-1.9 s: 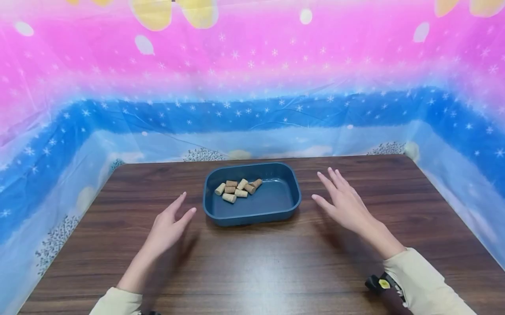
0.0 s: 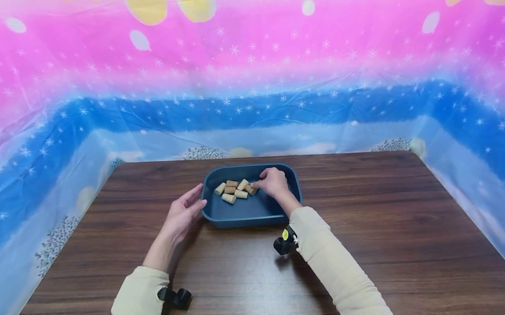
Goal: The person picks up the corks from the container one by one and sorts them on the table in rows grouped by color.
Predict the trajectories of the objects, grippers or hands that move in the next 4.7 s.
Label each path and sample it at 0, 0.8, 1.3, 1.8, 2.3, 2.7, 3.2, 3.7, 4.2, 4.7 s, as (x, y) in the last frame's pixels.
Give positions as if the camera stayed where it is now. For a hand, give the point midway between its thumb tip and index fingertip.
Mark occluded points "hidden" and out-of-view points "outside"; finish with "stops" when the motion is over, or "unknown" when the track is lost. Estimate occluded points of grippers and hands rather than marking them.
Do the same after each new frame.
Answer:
brown cork: (256, 185) (260, 181) (262, 175) (280, 170) (304, 169) (311, 182) (310, 187) stops
right hand: (251, 179) (254, 180) (256, 172) (274, 168) (296, 167) (304, 179) (304, 183) stops

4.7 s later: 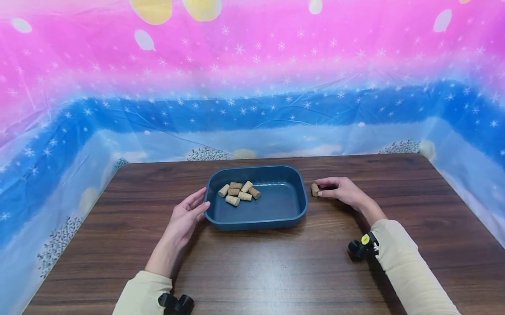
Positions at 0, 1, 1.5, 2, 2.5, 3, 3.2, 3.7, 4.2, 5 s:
brown cork: (255, 192) (255, 192) (255, 192) (255, 192) (254, 193) (255, 196) (254, 196) (254, 195) (255, 185) (269, 178)
right hand: (309, 186) (306, 166) (273, 167) (251, 179) (248, 188) (248, 192) (247, 193) (247, 190) (249, 182) (263, 175)

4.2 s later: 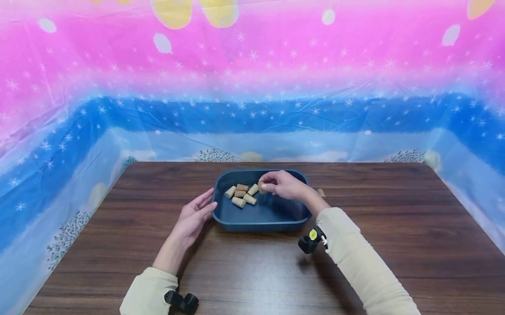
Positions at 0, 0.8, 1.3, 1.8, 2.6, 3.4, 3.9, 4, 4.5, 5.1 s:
brown cork: (262, 187) (276, 181) (303, 177) (318, 180) (335, 190) stops
right hand: (256, 184) (270, 178) (295, 174) (310, 178) (327, 185) stops

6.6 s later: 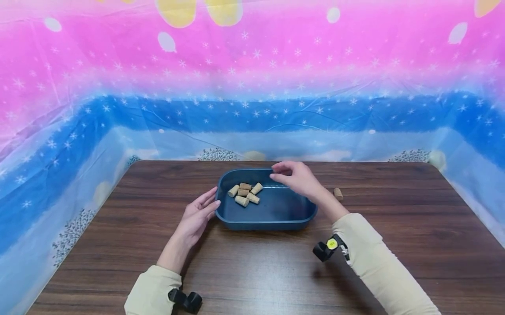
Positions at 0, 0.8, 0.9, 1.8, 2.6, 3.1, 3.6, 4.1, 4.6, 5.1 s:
brown cork: (243, 192) (243, 192) (243, 192) hidden hidden (238, 189) (242, 191) (259, 181) (281, 174) (309, 172)
right hand: (266, 172) (238, 183) (236, 185) (231, 191) (232, 192) (230, 187) (237, 190) (254, 180) (275, 173) (302, 170)

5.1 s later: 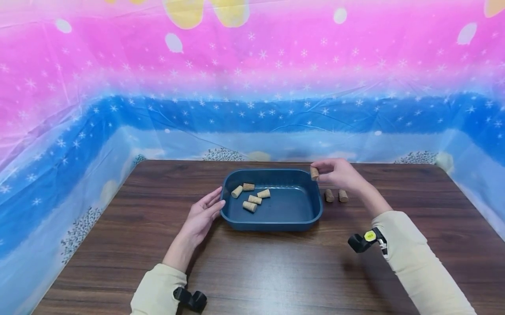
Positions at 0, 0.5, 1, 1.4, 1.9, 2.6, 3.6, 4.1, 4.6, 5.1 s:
brown cork: (314, 173) (333, 175) (354, 187) (359, 196) stops
right hand: (307, 171) (324, 175) (343, 186) (348, 191) (348, 193) (347, 193) (349, 186) (330, 176) (291, 175) (259, 177)

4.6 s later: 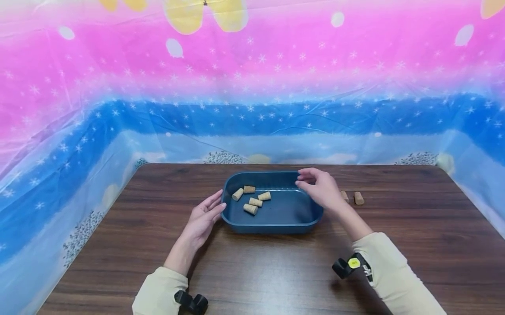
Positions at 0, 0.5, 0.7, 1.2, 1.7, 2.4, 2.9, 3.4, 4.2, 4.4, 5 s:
brown cork: (249, 189) (249, 189) (249, 189) hidden hidden (248, 189) (255, 183) (266, 182) (305, 181) (319, 181) (355, 185)
right hand: (291, 177) (260, 179) (252, 180) (242, 188) (242, 189) (244, 188) (250, 180) (261, 179) (298, 177) (313, 177) (345, 180)

